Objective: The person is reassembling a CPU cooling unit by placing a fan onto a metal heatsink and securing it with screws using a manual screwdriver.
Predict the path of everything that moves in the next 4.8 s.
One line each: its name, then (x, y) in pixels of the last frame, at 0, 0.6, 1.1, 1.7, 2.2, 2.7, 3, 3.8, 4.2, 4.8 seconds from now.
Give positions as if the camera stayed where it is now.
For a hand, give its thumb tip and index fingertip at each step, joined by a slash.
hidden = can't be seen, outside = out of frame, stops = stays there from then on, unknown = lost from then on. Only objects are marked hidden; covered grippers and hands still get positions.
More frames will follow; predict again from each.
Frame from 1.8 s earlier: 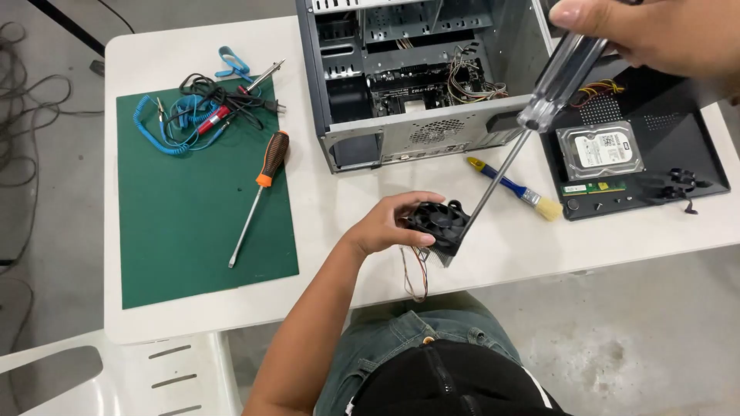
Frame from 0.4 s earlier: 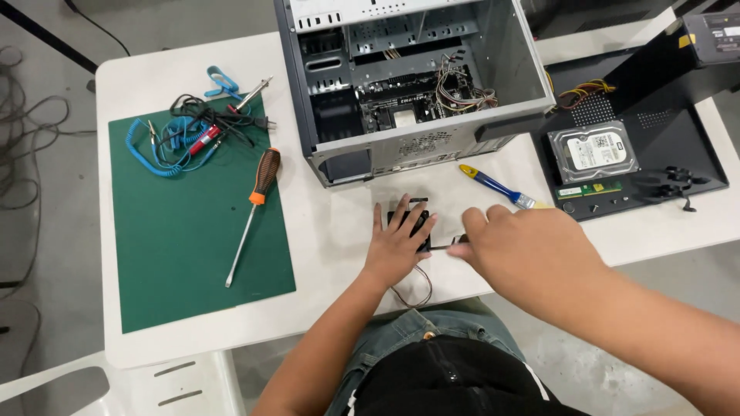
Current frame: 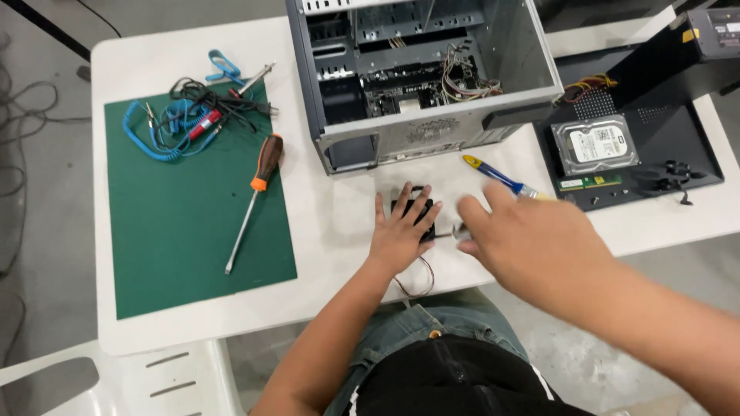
long screwdriver with black and clear handle: (461, 232) (462, 234) (451, 236) (468, 230) (468, 236) (462, 242) (471, 236) (563, 189) (600, 221) (600, 228)
left hand: (434, 244)/(442, 202) (427, 244)/(441, 202) (427, 242)/(437, 200) (424, 249)/(426, 200) (424, 247)/(424, 199) (425, 245)/(422, 203) (426, 246)/(422, 203) (435, 256)/(425, 219) (373, 172)/(365, 180) (380, 183)/(378, 184)
right hand: (463, 249)/(484, 217) (537, 236)/(493, 221) (448, 249)/(479, 232) (473, 250)/(477, 212) (489, 252)/(473, 216) (533, 257)/(497, 252) (479, 267)/(510, 238) (639, 204)/(647, 182) (680, 225)/(669, 224) (683, 238)/(668, 228)

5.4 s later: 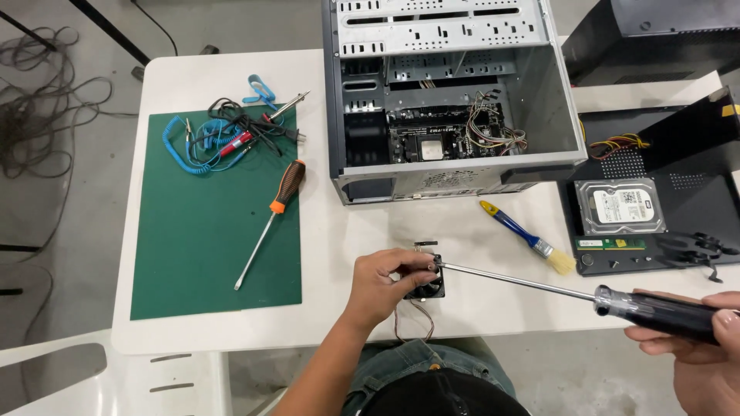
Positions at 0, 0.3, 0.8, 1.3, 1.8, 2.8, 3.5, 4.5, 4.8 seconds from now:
long screwdriver with black and clear handle: (608, 302) (599, 305) (594, 317) (563, 276) (519, 257) (473, 266) (447, 270) (456, 270) (460, 264)
small metal screw: (438, 265) (434, 272) (439, 290) hidden hidden hidden hidden hidden hidden
left hand: (433, 277)/(430, 259) (427, 278)/(427, 259) (432, 289)/(438, 276) (441, 291)/(425, 244) (423, 305)/(401, 244) (431, 300)/(417, 249) (431, 299)/(418, 249) (432, 300)/(418, 250) (447, 297)/(431, 246)
right hand: (723, 314)/(705, 299) (710, 316)/(695, 303) (700, 322)/(688, 305) (651, 266)/(645, 259) (596, 233)/(606, 228) (533, 249)/(545, 234) (505, 265)/(492, 239) (469, 246)/(500, 222) (476, 251)/(502, 236)

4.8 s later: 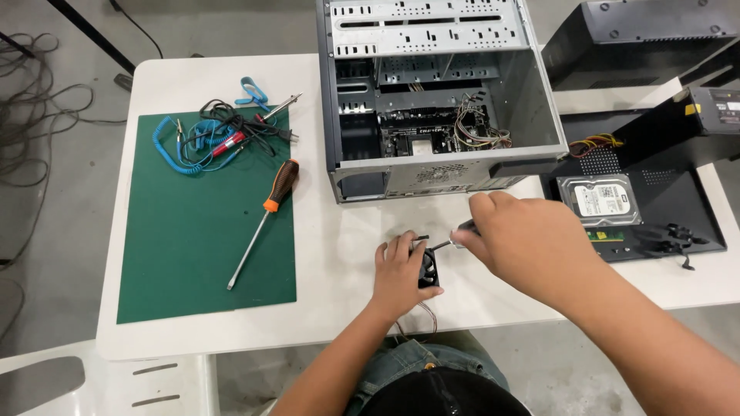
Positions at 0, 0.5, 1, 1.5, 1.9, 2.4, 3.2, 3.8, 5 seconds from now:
black CPU fan with metal heatsink: (424, 268) (409, 236) (407, 233) (412, 244) (424, 301) (411, 291) (366, 257) (370, 257) (391, 274)
long screwdriver with black and clear handle: (459, 237) (471, 230) (449, 242) (466, 228) (527, 162) (487, 164) (438, 265) (399, 344) (399, 344)
left hand: (439, 292)/(422, 243) (410, 277)/(426, 232) (410, 267)/(423, 226) (416, 273)/(423, 227) (423, 323)/(450, 298) (408, 308)/(430, 284) (386, 301)/(391, 236) (391, 323)/(387, 260) (378, 311)/(379, 243)
right hand: (468, 239)/(492, 225) (469, 253)/(472, 221) (454, 252)/(456, 230) (448, 215)/(457, 182) (543, 61)/(553, 53) (513, 75)/(520, 58) (436, 314)/(430, 312) (444, 295)/(444, 220) (436, 305)/(436, 245)

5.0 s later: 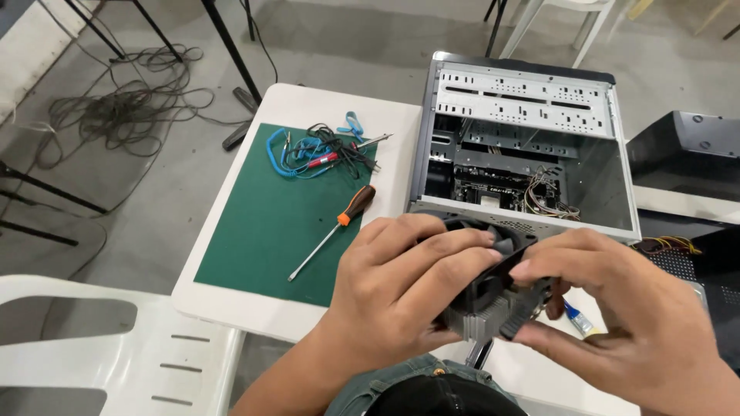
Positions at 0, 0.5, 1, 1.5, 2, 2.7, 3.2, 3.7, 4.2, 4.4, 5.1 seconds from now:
black CPU fan with metal heatsink: (486, 283) (480, 289) (506, 279) (522, 321) (490, 261) (473, 269) (461, 287) (473, 314) (486, 331) (481, 333) (479, 344)
left hand: (487, 298)/(489, 252) (468, 318)/(488, 267) (508, 327)/(499, 232) (508, 384)/(501, 269) (450, 268)/(456, 242) (441, 245)/(462, 247) (436, 264)/(457, 253) (463, 290)/(459, 228) (512, 365)/(491, 299) (505, 362)/(481, 304) (474, 378)/(477, 307)
right hand: (509, 326)/(523, 273) (504, 343)/(530, 281) (536, 355)/(583, 321) (563, 278)/(569, 269) (461, 309)/(512, 225) (482, 323)/(500, 226) (444, 340)/(486, 241) (467, 373)/(515, 251) (505, 340)/(492, 292) (487, 333)/(483, 298) (514, 406)/(507, 303)

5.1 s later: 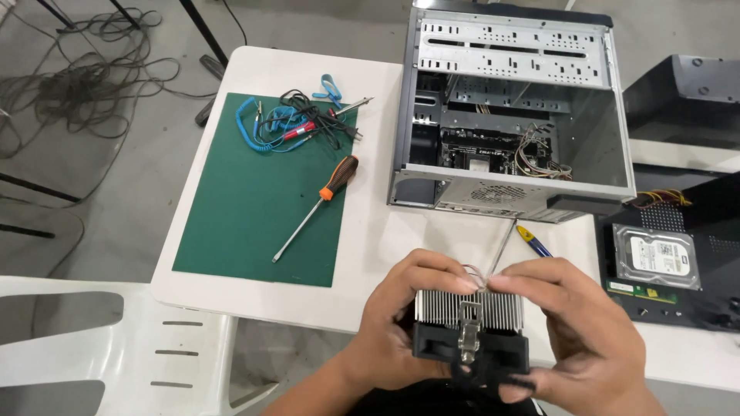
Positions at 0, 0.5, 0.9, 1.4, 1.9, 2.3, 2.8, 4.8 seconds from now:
black CPU fan with metal heatsink: (469, 329) (478, 366) (475, 366) (458, 304) (433, 289) (395, 268) (401, 272) (397, 298)
long screwdriver with black and clear handle: (503, 248) (503, 248) (503, 248) (503, 248) (503, 248) (503, 248) (481, 309) hidden
blue and yellow paintbrush: (540, 248) (540, 248) (540, 248) (540, 248) (558, 266) stops
left hand: (464, 372)/(466, 290) (493, 392)/(493, 319) (475, 397)/(482, 318) (415, 255)/(472, 248) (404, 268)/(444, 242) (419, 291)/(393, 223) (425, 299)/(386, 218) (410, 340)/(407, 244)
right hand: (508, 391)/(498, 280) (505, 377)/(499, 318) (506, 406)/(500, 314) (519, 266)/(491, 251) (574, 293)/(582, 276) (548, 294)/(565, 290) (470, 297)/(495, 309) unknown

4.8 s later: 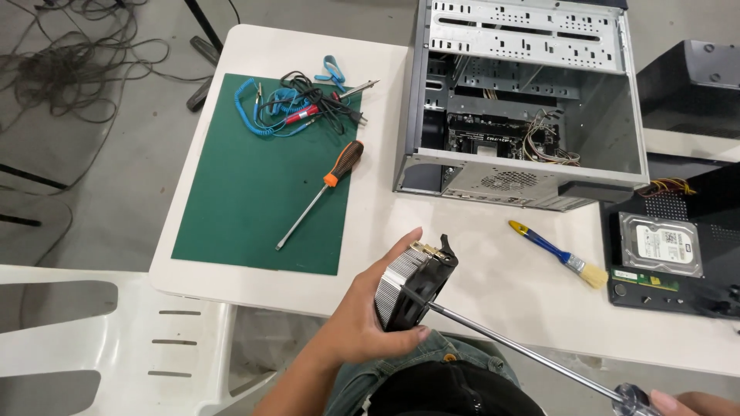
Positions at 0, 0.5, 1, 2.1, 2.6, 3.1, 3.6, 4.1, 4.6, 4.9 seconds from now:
black CPU fan with metal heatsink: (413, 287) (412, 286) (397, 277) (456, 262) (475, 241) (477, 264) (521, 287) (524, 284) (503, 282) (471, 247)
long screwdriver with black and clear handle: hidden hidden (611, 372) (638, 329) (661, 289) outside outside outside outside outside
left hand: (427, 330)/(421, 231) (429, 324)/(417, 227) (425, 313)/(397, 222) (448, 244)/(449, 208) (494, 205)/(476, 199) (489, 224)/(480, 252) (534, 248)/(540, 294) (534, 243)/(551, 284) (511, 239)/(512, 273) (477, 223)/(448, 222)

